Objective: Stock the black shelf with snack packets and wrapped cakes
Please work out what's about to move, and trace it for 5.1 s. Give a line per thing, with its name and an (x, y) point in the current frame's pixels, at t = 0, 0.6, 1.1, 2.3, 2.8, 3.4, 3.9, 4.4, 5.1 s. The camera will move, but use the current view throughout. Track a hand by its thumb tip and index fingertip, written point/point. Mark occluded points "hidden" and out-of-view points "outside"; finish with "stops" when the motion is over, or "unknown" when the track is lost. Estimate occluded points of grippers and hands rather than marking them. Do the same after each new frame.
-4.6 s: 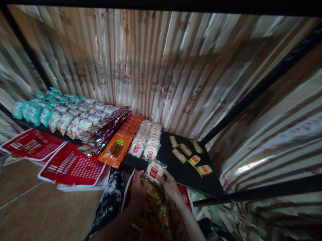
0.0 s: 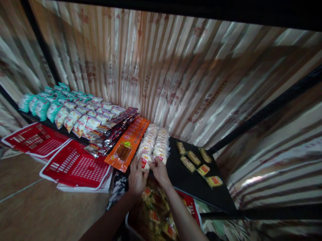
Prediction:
round white wrapped cake with red label: (144, 162) (145, 156) stops
round white wrapped cake with red label: hidden hidden hidden hidden hidden (163, 210) (161, 211) (165, 211) (159, 166)
left hand: (145, 170)/(141, 157) (144, 162)/(142, 154) (146, 161)/(144, 153) unknown
right hand: (149, 162)/(150, 162) (156, 164)/(159, 155) (161, 163)/(165, 156) (183, 218)/(177, 212) (179, 222)/(177, 212) (171, 213)/(170, 205) (171, 213)/(168, 209) (171, 205)/(169, 199) (164, 164)/(165, 161)

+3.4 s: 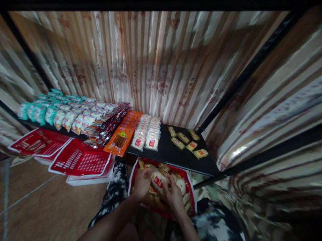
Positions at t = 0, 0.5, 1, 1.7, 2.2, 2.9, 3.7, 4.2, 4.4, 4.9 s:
round white wrapped cake with red label: (158, 181) (157, 182) (159, 181) (152, 148) stops
round white wrapped cake with red label: hidden hidden hidden hidden hidden hidden hidden (169, 184) (166, 184) (155, 178)
left hand: (149, 175)/(151, 170) (150, 181)/(150, 177) (153, 176)/(153, 164) (149, 164)/(151, 153) (151, 162)/(151, 152) (154, 172)/(157, 167) (162, 199)/(167, 197) (159, 185)/(159, 173) (160, 183)/(160, 176) (150, 176)/(150, 175)
right hand: (164, 180)/(163, 176) (163, 180)/(162, 179) (162, 173)/(162, 171) (156, 144)/(157, 143) (156, 149)/(161, 142) (174, 175)/(173, 171) (173, 180)/(173, 180) (176, 177)/(174, 180) (171, 176)/(171, 177) (160, 178)/(160, 176)

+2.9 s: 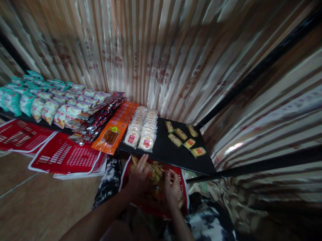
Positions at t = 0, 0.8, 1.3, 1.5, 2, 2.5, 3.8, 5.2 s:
round white wrapped cake with red label: hidden hidden (163, 185) (159, 186) (147, 179) (147, 155) (147, 144) (146, 144)
left hand: (147, 173)/(150, 166) (154, 199)/(159, 197) (152, 186)/(153, 172) (152, 184)/(153, 176) (142, 177)/(143, 174) (138, 160)/(139, 151) (139, 148)/(133, 139) (150, 196)/(156, 190)
right hand: (168, 174)/(168, 170) (167, 179)/(167, 177) (170, 179)/(169, 181) (166, 178)/(165, 178) (153, 181)/(153, 177) (151, 154)/(152, 154) (149, 146)/(157, 140) (170, 187)/(172, 180)

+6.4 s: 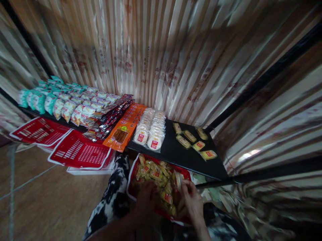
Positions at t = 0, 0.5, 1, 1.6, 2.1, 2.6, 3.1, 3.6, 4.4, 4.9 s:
round white wrapped cake with red label: (179, 181) (158, 186) (148, 167) (139, 142) (140, 140) stops
round white wrapped cake with red label: hidden hidden hidden hidden hidden hidden hidden hidden (195, 200) (182, 186)
left hand: (152, 190)/(158, 186) (153, 184)/(154, 179) (143, 168)/(142, 162) (140, 148)/(137, 137) (141, 144)/(138, 136) (142, 144)/(138, 135) (148, 179)/(153, 171) (145, 205)/(152, 196) (149, 211)/(161, 202) (157, 183)/(162, 177)
right hand: (182, 182)/(181, 183) (168, 179)/(165, 180) (153, 169)/(152, 167) (143, 144)/(143, 141) (158, 160)/(156, 155) (162, 160)/(159, 156) (181, 203)/(181, 194) (179, 203)/(181, 194) (201, 211)/(206, 201) (193, 194)/(195, 179)

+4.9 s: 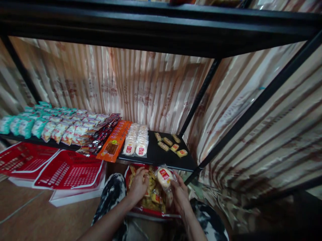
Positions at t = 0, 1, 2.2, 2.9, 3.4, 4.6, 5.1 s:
round white wrapped cake with red label: (165, 177) (146, 169) (142, 152) (142, 152) (131, 149) stops
left hand: (146, 177)/(149, 173) (138, 169)/(136, 164) (137, 153)/(133, 145) (135, 152)/(132, 145) (130, 150)/(126, 145) (132, 149)/(127, 142) (132, 149)/(129, 142)
right hand: (171, 179)/(173, 170) (150, 168)/(151, 165) (146, 150)/(146, 149) (146, 152)/(147, 152) (135, 147)/(136, 148) (144, 151)/(146, 145) (147, 153)/(150, 147)

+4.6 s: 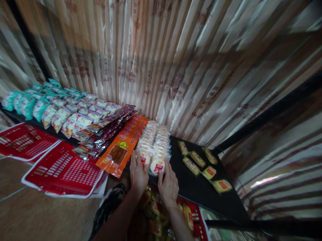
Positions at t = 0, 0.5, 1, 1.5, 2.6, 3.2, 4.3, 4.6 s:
round white wrapped cake with red label: hidden hidden hidden hidden (170, 207) (164, 193) (159, 172) (158, 171)
left hand: (145, 163)/(138, 151) (145, 164)/(141, 152) (164, 208)/(171, 207) (163, 218)/(167, 216) (166, 211)/(166, 201) (152, 192)/(151, 175) (156, 174)/(149, 157) (156, 175)/(149, 158)
right hand: (161, 171)/(165, 161) (168, 179)/(173, 167) (189, 238)/(190, 233) outside/(196, 239) (181, 201)/(180, 193) (171, 197)/(169, 190) (165, 171)/(165, 166) (165, 170)/(165, 164)

